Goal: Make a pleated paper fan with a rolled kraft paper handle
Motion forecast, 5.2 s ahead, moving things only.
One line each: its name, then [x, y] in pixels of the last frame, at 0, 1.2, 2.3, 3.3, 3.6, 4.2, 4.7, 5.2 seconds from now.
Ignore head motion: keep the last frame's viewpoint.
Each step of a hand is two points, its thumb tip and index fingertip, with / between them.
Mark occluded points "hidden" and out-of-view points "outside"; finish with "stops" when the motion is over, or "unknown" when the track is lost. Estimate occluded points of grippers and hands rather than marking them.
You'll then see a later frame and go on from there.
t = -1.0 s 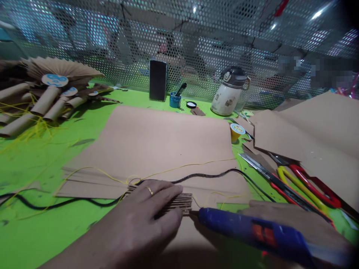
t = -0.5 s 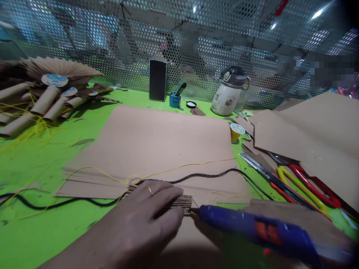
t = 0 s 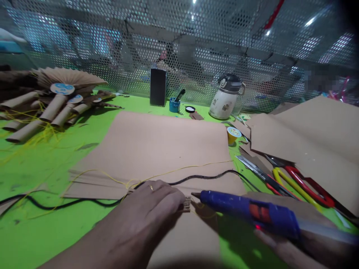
blue hot glue gun: [255, 212] [240, 182] [287, 190] [236, 190] [233, 194] [244, 187] [239, 185] [235, 185]
folded pleated kraft paper: [167, 200] [162, 206] [158, 198] [162, 206] [162, 211] [161, 203] [159, 200] [158, 199]
left hand: [175, 212]/[185, 215] [173, 210]/[178, 199] [172, 207]/[165, 205] [177, 214]/[169, 222] [171, 217]/[167, 225] [173, 206]/[164, 211] [172, 205]/[168, 210] [170, 201]/[166, 208]
right hand: [262, 235]/[244, 204] [249, 199]/[239, 203] [297, 225]/[265, 209] [239, 209]/[231, 201] [235, 213]/[225, 203] [248, 205]/[235, 197] [244, 205]/[230, 194] [236, 203]/[235, 204]

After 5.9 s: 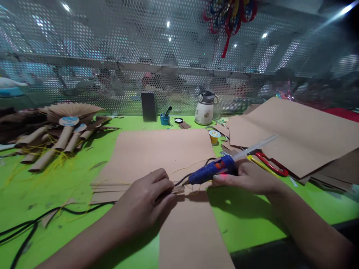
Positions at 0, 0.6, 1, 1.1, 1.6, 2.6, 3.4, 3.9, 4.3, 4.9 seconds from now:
left hand: [175, 192]/[174, 200] [176, 193]/[173, 200] [177, 194]/[173, 202] [176, 193]/[173, 201] [176, 194]/[173, 202] [176, 195]/[172, 201] [175, 193]/[174, 202] [173, 192]/[177, 195] [174, 192]/[178, 195] [171, 191]/[176, 191]
right hand: [214, 179]/[219, 185] [213, 184]/[215, 188] [212, 181]/[221, 188] [213, 182]/[221, 188] [213, 184]/[212, 187] [216, 187]/[211, 186] [212, 180]/[215, 187] [216, 178]/[219, 186] [215, 179]/[216, 186] [220, 176]/[221, 183]

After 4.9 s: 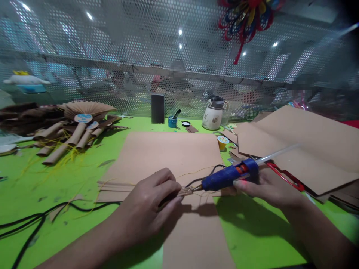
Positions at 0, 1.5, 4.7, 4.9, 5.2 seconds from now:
blue hot glue gun: [233, 175] [241, 188] [238, 187] [242, 187] [251, 168]
folded pleated kraft paper: [173, 195] [177, 209] [177, 211] [175, 210] [171, 204]
left hand: [180, 196]/[185, 197] [167, 216]/[191, 211] [172, 222]/[189, 213] unknown
right hand: [233, 185]/[232, 192] [256, 196]/[238, 204] [256, 194]/[237, 197] [260, 193]/[237, 196] [264, 176]/[242, 181]

